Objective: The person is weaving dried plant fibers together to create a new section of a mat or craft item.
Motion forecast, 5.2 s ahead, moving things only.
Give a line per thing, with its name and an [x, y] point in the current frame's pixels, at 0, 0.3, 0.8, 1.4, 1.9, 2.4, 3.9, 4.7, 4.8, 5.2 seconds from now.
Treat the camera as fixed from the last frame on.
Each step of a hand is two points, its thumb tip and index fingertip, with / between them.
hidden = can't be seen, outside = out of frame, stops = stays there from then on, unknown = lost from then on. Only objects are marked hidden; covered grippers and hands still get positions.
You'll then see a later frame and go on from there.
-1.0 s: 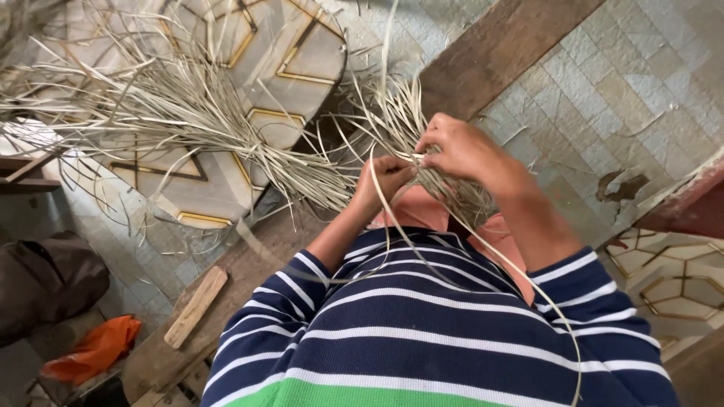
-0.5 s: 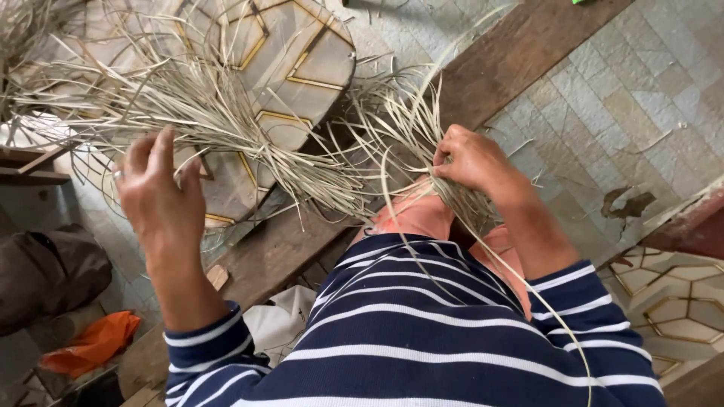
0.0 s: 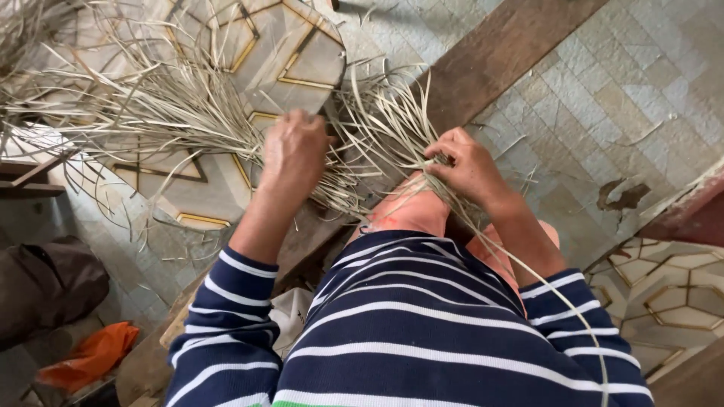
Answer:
small bundle of dried fibers: [421, 156] [435, 154] [431, 156] [427, 155] [424, 154] [425, 157] [428, 158] [401, 149] stops
long dried fiber strand: [489, 242] [494, 248] [496, 254] [525, 239] [473, 192] [477, 195] [481, 249] [476, 243] stops
left hand: [333, 144]/[322, 127] [417, 153]/[410, 150] [426, 172]/[421, 170] [418, 174]/[416, 172] [420, 177]/[420, 173] [421, 178]/[421, 171] [422, 178]/[425, 174] [415, 181]/[416, 180] stops
right hand: [426, 173]/[428, 155] [444, 160]/[449, 139] [436, 173]/[446, 145] [438, 177]/[435, 135] [424, 183]/[421, 169] [440, 177]/[430, 172] [437, 181]/[432, 176] [401, 160]/[400, 154] [407, 160]/[404, 155] [415, 158]/[411, 148]

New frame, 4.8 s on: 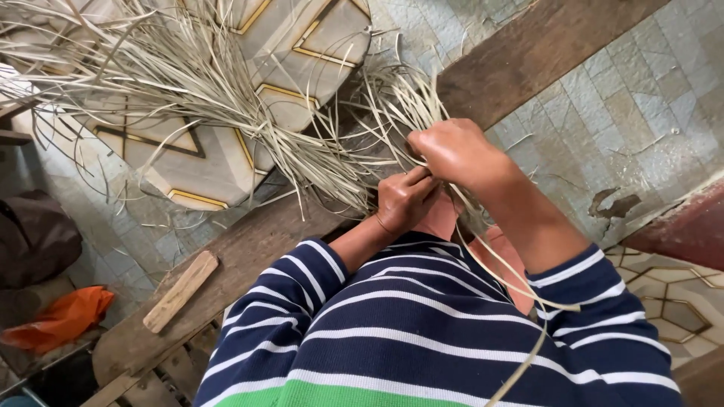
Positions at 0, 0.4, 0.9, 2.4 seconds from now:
small bundle of dried fibers: [432, 147] [431, 145] [430, 145] [447, 157]
left hand: [438, 182]/[439, 182] [434, 180]/[437, 176] [430, 174]/[431, 176] [389, 140]/[386, 118]
right hand: [428, 158]/[426, 153] [438, 158]/[435, 147] [426, 155]/[440, 154] [450, 161]/[454, 138]

